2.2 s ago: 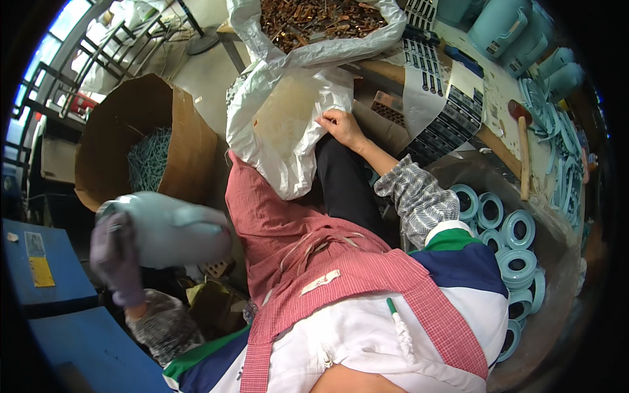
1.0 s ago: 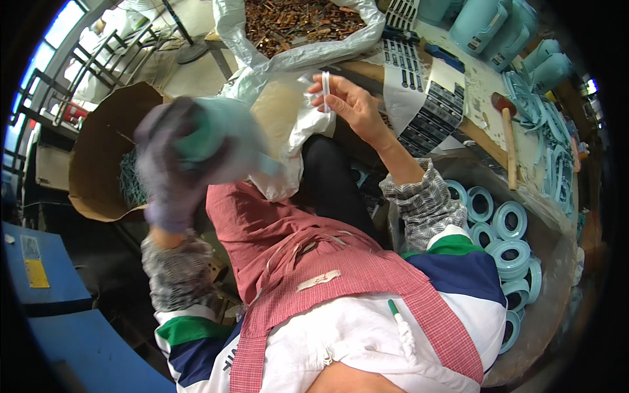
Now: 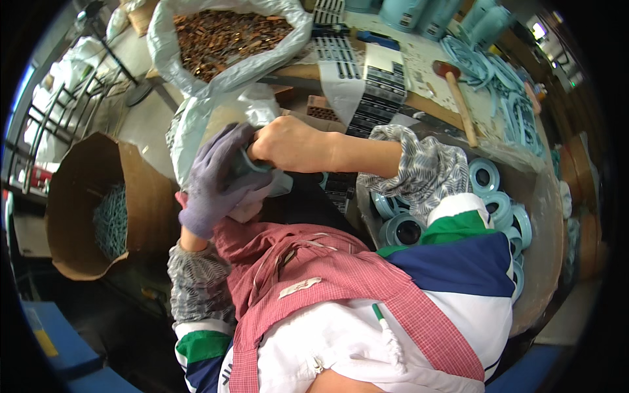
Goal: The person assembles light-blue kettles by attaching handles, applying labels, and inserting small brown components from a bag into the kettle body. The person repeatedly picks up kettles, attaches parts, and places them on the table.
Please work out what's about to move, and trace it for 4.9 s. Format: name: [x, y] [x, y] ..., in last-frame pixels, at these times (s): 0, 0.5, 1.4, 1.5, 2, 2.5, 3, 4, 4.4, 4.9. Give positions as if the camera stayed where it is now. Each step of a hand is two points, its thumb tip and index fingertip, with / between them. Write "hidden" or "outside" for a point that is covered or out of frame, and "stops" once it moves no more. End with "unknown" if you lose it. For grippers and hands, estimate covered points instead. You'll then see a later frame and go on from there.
light-blue kettle body: [252, 172] [220, 166] [232, 219] [231, 220] [232, 220] [229, 234] [231, 255] [277, 239] [276, 244] [278, 245]
narrow black label: hidden [345, 70] [225, 200] [211, 213] [213, 211] hidden hidden hidden hidden hidden
small copper-brown trim piece: hidden hidden hidden hidden hidden hidden hidden [218, 189] [227, 210] hidden
left hand: [262, 180]/[250, 133] [147, 157]/[145, 138] [187, 202]/[170, 180] [189, 201]/[174, 181] [203, 208]/[185, 180] [199, 193]/[182, 181] [193, 263]/[195, 261] [214, 207]/[206, 195] [228, 223]/[220, 204] [231, 217]/[234, 218]
right hand: [267, 163]/[264, 158] [339, 67]/[336, 58] [233, 185]/[233, 185] [219, 202]/[219, 202] [218, 200]/[221, 200] [222, 227]/[211, 199] [258, 45]/[256, 43] [222, 195]/[217, 191] [238, 204]/[234, 200] [244, 206]/[247, 203]

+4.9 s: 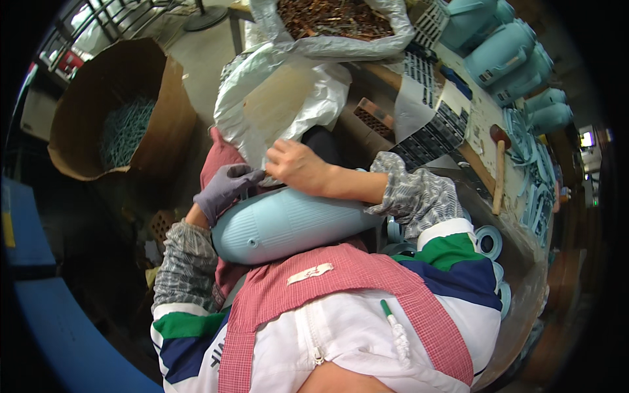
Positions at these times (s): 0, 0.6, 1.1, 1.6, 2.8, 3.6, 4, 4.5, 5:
light-blue kettle body: [293, 224] [285, 196] [285, 205] [280, 200] [268, 209] [305, 198] [339, 213] [293, 178] [255, 142]
small copper-brown trim piece: hidden hidden hidden hidden hidden hidden hidden [273, 121] [208, 103]
small copper-brown trim piece: hidden hidden hidden [326, 11] [257, 224] hidden hidden hidden hidden
round light-blue base cap: hidden hidden hidden hidden hidden hidden [480, 222] [456, 225] [378, 207]
left hand: [260, 176]/[260, 179] [251, 211]/[253, 183] [252, 230]/[254, 202] [252, 230]/[252, 203] [259, 248]/[240, 215] [258, 230]/[256, 205] [266, 157]/[271, 145] [200, 154]/[210, 150] [166, 168]/[180, 169]
right hand: [278, 172]/[281, 170] [336, 17]/[331, 15] [343, 21]/[341, 18] [325, 19]/[324, 16] [272, 229]/[269, 224] [281, 233]/[282, 209] [355, 180]/[354, 171] [433, 224]/[444, 224] [394, 222]/[393, 199]

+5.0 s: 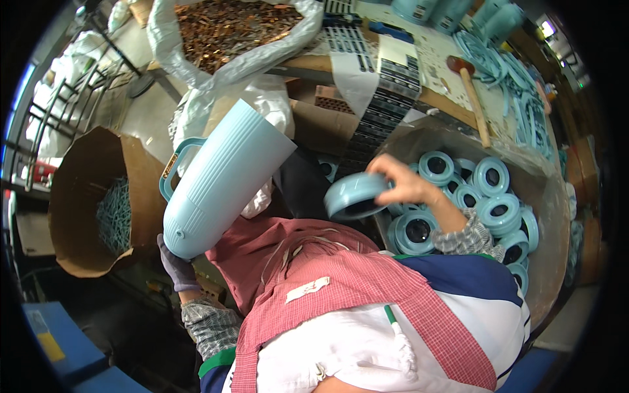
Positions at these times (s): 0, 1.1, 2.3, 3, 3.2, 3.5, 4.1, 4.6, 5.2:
light-blue kettle body: [226, 180] [209, 235] [234, 203] [230, 210] [225, 216] [246, 240] [260, 252] [299, 247] [274, 254]
small copper-brown trim piece: [169, 165] hidden [280, 134] [266, 142] [241, 152] [246, 181] hidden hidden hidden
round light-blue base cap: [357, 196] [342, 179] hidden hidden hidden hidden hidden hidden hidden
light-blue U-shaped carry handle: hidden hidden [501, 80] [521, 110] [532, 99] [381, 93] [201, 146] [211, 163] [195, 186]
left hand: [159, 238]/[172, 233] [138, 284]/[129, 259] [205, 183]/[197, 176] [206, 202]/[196, 191] [190, 218]/[175, 198] [252, 267]/[220, 247] [280, 291]/[239, 266] [223, 234]/[234, 219] [211, 259]/[211, 240]
right hand: [382, 202]/[373, 180] [263, 165]/[259, 168] [496, 72]/[498, 76] [504, 118]/[505, 123] [519, 106]/[519, 113] [377, 90]/[361, 95] [262, 198]/[249, 192] [289, 194]/[277, 194] [289, 226]/[263, 211]

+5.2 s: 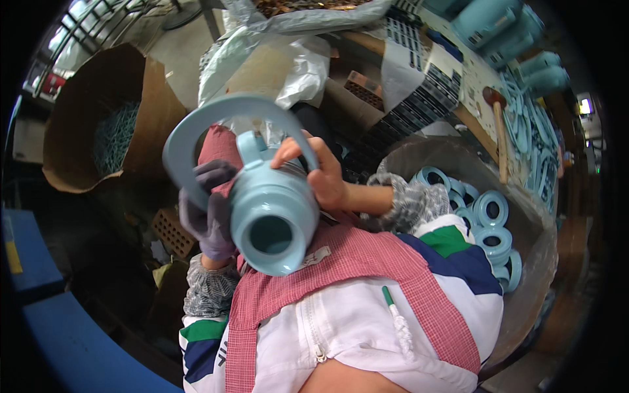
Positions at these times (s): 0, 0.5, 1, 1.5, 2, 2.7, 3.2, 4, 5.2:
light-blue kettle body: [274, 208] [233, 108] [498, 10] [457, 4] stops
light-blue kettle body: hidden hidden hidden hidden hidden [269, 368] [254, 352] [177, 163] [272, 131]
light-blue U-shaped carry handle: [224, 108] [171, 266] hidden hidden hidden hidden hidden hidden hidden
square black label: hidden hidden hidden [451, 81] [413, 72] [310, 65] [265, 89] [302, 152] [285, 183]
left hand: [214, 191]/[219, 172] [168, 145]/[171, 123] [227, 153]/[235, 138] [235, 147]/[240, 136] [180, 233]/[178, 227] [256, 335]/[249, 346] [272, 349]/[266, 355] [138, 190]/[126, 167] [276, 112]/[271, 96]
right hand: [310, 177]/[286, 156] [340, 27]/[324, 34] [483, 7]/[491, 14] [457, 74]/[461, 71] [478, 87]/[477, 85] [313, 49]/[303, 36] [274, 80]/[256, 72] [307, 146]/[300, 115] [280, 175]/[288, 141]

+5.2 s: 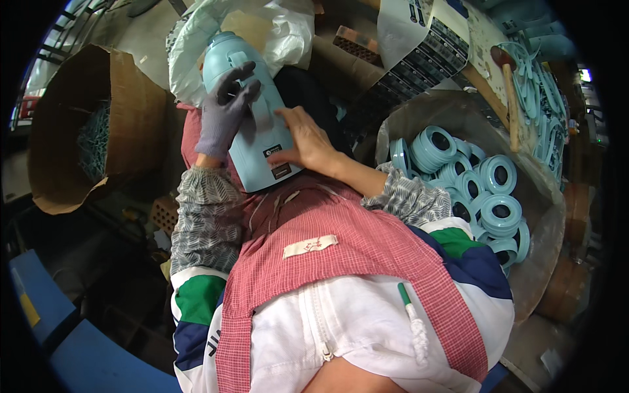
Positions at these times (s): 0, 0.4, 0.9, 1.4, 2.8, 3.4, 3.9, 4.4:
light-blue kettle body: [251, 113] [191, 170] [191, 222] hidden [273, 118] [231, 83] [222, 151] [209, 165]
narrow black label: hidden hidden hidden hidden hidden [406, 10] [391, 28] [200, 148]
square black label: [277, 162] [284, 182] [297, 222] hidden hidden hidden hidden hidden
left hand: [255, 86]/[248, 67] [100, 120]/[101, 102] [103, 243]/[86, 229] unknown
right hand: [270, 154]/[275, 114] [243, 183]/[234, 157] [225, 63]/[219, 57] [254, 52]/[256, 61] [298, 75]/[294, 71] [402, 6]/outside [381, 27]/[385, 25] [209, 137]/[214, 135]

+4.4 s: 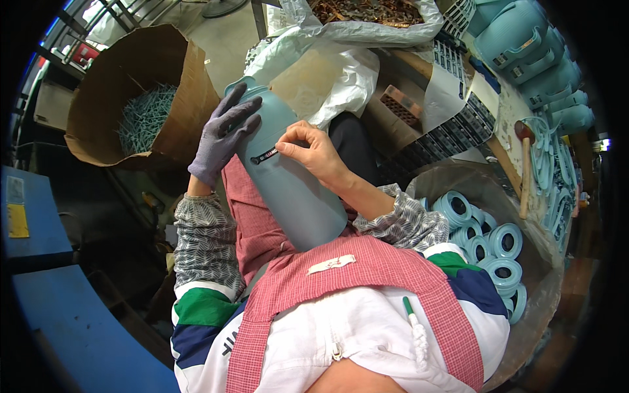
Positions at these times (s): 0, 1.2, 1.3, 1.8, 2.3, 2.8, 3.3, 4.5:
light-blue kettle body: [285, 167] [256, 192] [256, 210] [286, 187] [338, 206] [334, 211] [331, 210] [323, 192]
small copper-brown trim piece: hidden hidden hidden hidden [296, 138] [303, 152] [309, 161] hidden
left hand: [258, 122]/[258, 100] [238, 128]/[229, 120] [225, 165]/[220, 156] [236, 174]/[236, 167] [293, 149]/[292, 143] [302, 163]/[296, 145] [303, 169]/[304, 161] [276, 165]/[274, 141]
right hand: [277, 148]/[281, 149] [264, 143]/[257, 126] [316, 63]/[309, 58] [383, 12]/[384, 13] [311, 136]/[305, 134] [319, 153]/[318, 148] [326, 159]/[328, 156] [298, 143]/[291, 142]

